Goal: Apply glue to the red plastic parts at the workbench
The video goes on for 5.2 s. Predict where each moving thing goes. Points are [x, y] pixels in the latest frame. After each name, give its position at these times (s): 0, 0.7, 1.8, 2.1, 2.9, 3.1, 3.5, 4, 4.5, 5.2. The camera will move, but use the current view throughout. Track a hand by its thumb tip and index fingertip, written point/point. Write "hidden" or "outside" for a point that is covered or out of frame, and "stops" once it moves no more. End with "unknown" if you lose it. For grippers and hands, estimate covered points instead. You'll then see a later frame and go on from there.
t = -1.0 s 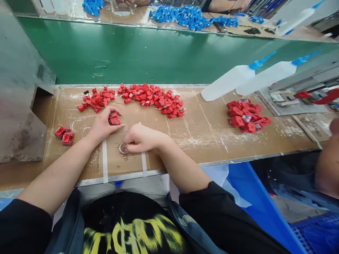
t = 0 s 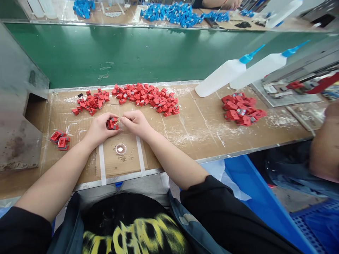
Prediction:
thin glue applicator stick: [118, 122] [119, 146] [119, 146] [119, 146] [119, 146] [119, 146] [119, 146] [119, 146] [119, 146] [120, 143]
red plastic housing assembly: [112, 123] [105, 117] [110, 117] [105, 116] [111, 119] [112, 119] [115, 119] [146, 130] [220, 112] [220, 112]
bunch of red plastic housings: [60, 140] [60, 140] [60, 140] [60, 140] [60, 140] [60, 140] [60, 140] [66, 133] [73, 125] [109, 125]
left hand: [121, 130]/[117, 119] [115, 120]/[108, 108] [117, 124]/[116, 110] [113, 121]/[111, 111] [110, 115]/[116, 121] [115, 119]/[116, 122] [121, 122]/[119, 119] [93, 137]/[87, 122] [57, 104]/[77, 120] [118, 130]/[115, 124]
right hand: [119, 118]/[130, 123] [118, 108]/[117, 104] [112, 118]/[110, 115] [112, 124]/[107, 110] [107, 130]/[103, 115] [106, 127]/[101, 114] [109, 128]/[103, 117] [140, 140]/[144, 130] [127, 133]/[138, 135] [123, 143]/[131, 142]

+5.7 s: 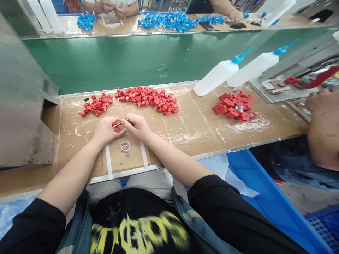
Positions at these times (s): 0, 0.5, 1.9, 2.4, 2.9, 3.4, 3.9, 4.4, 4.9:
thin glue applicator stick: [121, 123] [121, 125] [125, 143] stops
bunch of red plastic housings: [117, 126] [117, 126] [107, 120] [109, 125] [111, 127] [114, 124] [117, 119] [117, 120] [119, 121]
small red plastic insert: hidden hidden [117, 109] [109, 124] [110, 126] hidden hidden hidden hidden
left hand: [124, 130]/[121, 126] [125, 130]/[120, 126] [118, 122]/[113, 117] [119, 129]/[118, 124] [120, 130]/[115, 131] [120, 126]/[119, 110] [127, 132]/[119, 105] [126, 130]/[121, 104] [130, 131]/[121, 106]
right hand: [122, 120]/[129, 127] [123, 122]/[130, 128] [116, 111]/[116, 108] [114, 127]/[108, 127] [117, 125]/[109, 125] [115, 124]/[116, 112] [114, 127]/[113, 119] [115, 126]/[114, 121] [123, 114]/[116, 116]

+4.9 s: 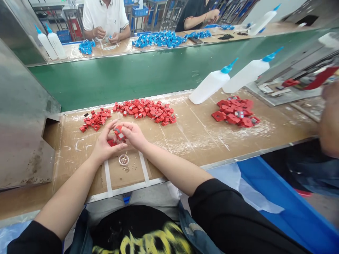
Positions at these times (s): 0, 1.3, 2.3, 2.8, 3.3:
bunch of red plastic housings: [117, 136] [112, 139] [113, 136] [98, 126] [114, 137]
left hand: [128, 145]/[118, 121] [121, 142]/[118, 134] [126, 141]/[121, 123] [97, 120]/[96, 114] [123, 143]/[120, 132]
right hand: [119, 129]/[114, 131] [115, 137]/[115, 135] [110, 143]/[115, 135] [151, 135]/[154, 130] [130, 154]/[140, 154]

